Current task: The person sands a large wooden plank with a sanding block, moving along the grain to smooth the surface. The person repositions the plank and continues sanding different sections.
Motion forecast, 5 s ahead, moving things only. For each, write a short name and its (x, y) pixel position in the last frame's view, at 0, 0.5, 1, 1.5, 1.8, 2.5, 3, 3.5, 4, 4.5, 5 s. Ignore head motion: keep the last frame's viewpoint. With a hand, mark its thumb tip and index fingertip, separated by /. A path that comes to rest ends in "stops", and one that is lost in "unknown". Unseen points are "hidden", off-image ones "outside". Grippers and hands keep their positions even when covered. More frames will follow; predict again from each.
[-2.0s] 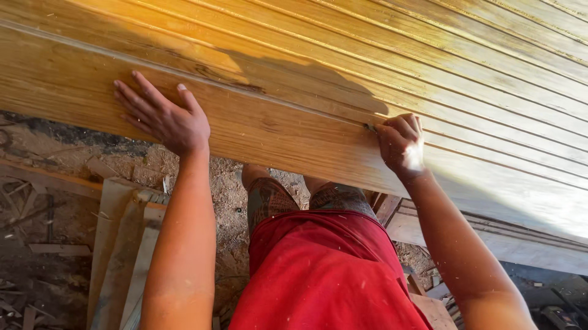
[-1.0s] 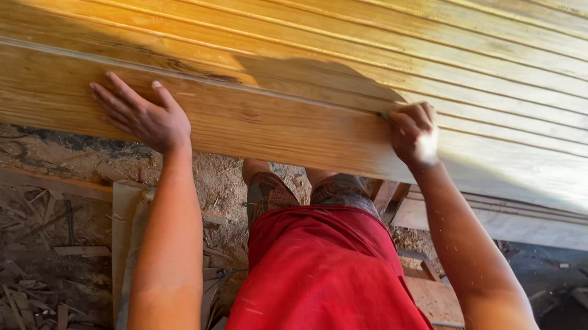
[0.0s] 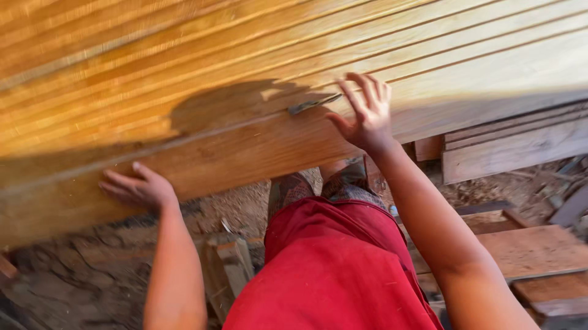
small folded piece of sandpaper: (312, 105) (348, 99) (354, 96) (353, 99) (395, 78) (361, 94) (364, 93) (376, 92) (390, 84) (438, 68) (440, 68)
left hand: (132, 164)/(100, 172) (344, 108)/(341, 90) (343, 100)/(343, 98) (346, 98)/(348, 99) (378, 82)/(380, 82) (357, 93)/(358, 93) (357, 91)/(360, 90) (369, 92)/(370, 91) (383, 87)/(384, 85) (427, 69)/(428, 69) (426, 72)/(427, 72)
right hand: (332, 114)/(341, 84) (438, 78)/(471, 76) (439, 81)/(468, 81) (437, 86)/(472, 80) (436, 81)/(465, 80) (439, 86)/(474, 79) stops

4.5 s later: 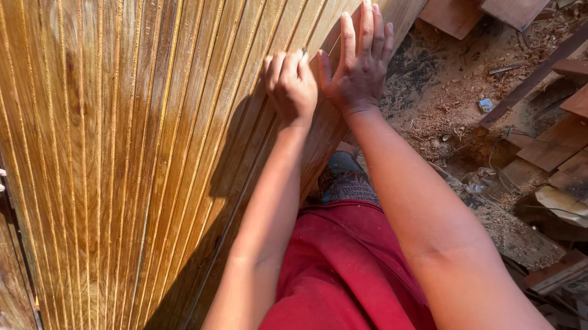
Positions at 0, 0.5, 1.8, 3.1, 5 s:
small folded piece of sandpaper: (302, 52) (303, 50) (313, 30) outside hidden
left hand: (300, 57)/(299, 57) (302, 59)/(301, 61) (312, 31)/(312, 29) outside unknown
right hand: (323, 52)/(346, 13) (323, 52)/(347, 13) (343, 41)/(351, 18) outside outside

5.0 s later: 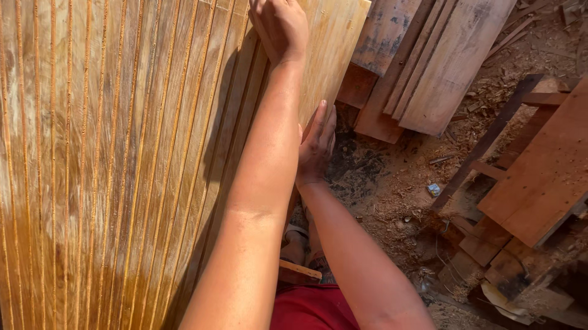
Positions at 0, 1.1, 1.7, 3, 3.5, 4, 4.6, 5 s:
small folded piece of sandpaper: hidden (219, 307) (283, 283) (284, 328) (245, 114) (249, 69) (241, 100) (233, 113)
right hand: (297, 124)/(328, 102) (296, 134)/(327, 110) (289, 307)/(284, 289) outside/(289, 323) (245, 119)/(240, 119) (250, 67)/(244, 72) (243, 98)/(238, 102) (230, 113)/(227, 117)

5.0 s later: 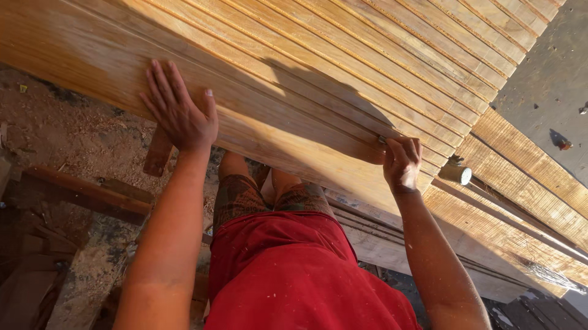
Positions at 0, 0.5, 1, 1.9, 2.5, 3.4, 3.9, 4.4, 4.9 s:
small folded piece of sandpaper: (383, 140) (369, 133) (381, 133) (312, 105) (277, 98) (284, 97) (269, 90) (257, 84) (275, 89)
left hand: (206, 87)/(166, 61) (206, 89)/(167, 63) (208, 89)/(170, 63) (206, 88)/(167, 66) (142, 57)/(90, 44) (140, 58)/(89, 43) (139, 57)/(89, 42) (134, 55)/(84, 40) (136, 53)/(86, 37)
right hand: (382, 135)/(381, 134) (366, 133)/(366, 131) (379, 135)/(383, 131) (319, 103)/(318, 104) (286, 98)/(284, 96) (283, 96)/(281, 96) (267, 87)/(267, 88) (256, 83)/(255, 81) (278, 89)/(277, 88)

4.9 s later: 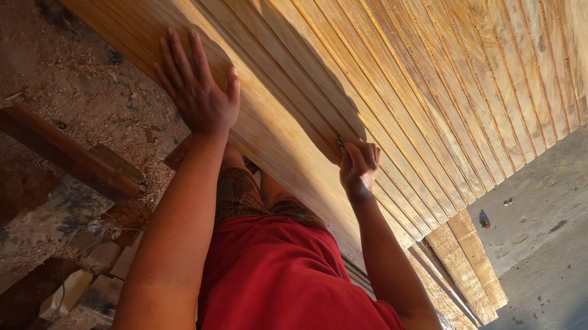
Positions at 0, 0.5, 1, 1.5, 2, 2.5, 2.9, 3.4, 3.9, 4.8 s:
small folded piece of sandpaper: (342, 143) (368, 170) (379, 177) (364, 160) (344, 141) (310, 113) (245, 40) outside (220, 9) (251, 30)
left hand: (231, 64)/(191, 32) (233, 64)/(193, 27) (231, 68)/(192, 33) (231, 67)/(190, 33) (230, 66)/(189, 33) (227, 62)/(184, 26) (222, 65)/(177, 26) outside outside outside
right hand: (344, 143)/(344, 143) (369, 169)/(370, 168) (378, 174)/(378, 173) (362, 159)/(363, 156) (343, 137)/(343, 135) (308, 111)/(308, 109) (257, 55)/(255, 52) (221, 15)/(218, 8) (232, 26)/(230, 21) (249, 25)/(248, 20)

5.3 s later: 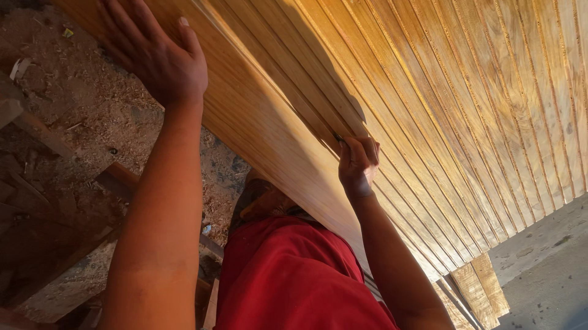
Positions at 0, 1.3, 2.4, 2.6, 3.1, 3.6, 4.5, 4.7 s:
small folded piece of sandpaper: (341, 139) hidden (298, 101) (252, 48) (242, 38) (231, 26) (304, 119) (254, 67)
left hand: (175, 28)/outside (197, 29)/outside (176, 24)/outside (176, 28)/outside (171, 26)/outside (176, 28)/outside (175, 23)/outside (176, 32)/outside
right hand: (339, 135)/(339, 135) (340, 149)/(347, 141) (300, 101)/(302, 102) (261, 63)/(264, 65) (252, 48)/(253, 49) (235, 30)/(237, 33) (305, 117)/(306, 114) (261, 73)/(258, 69)

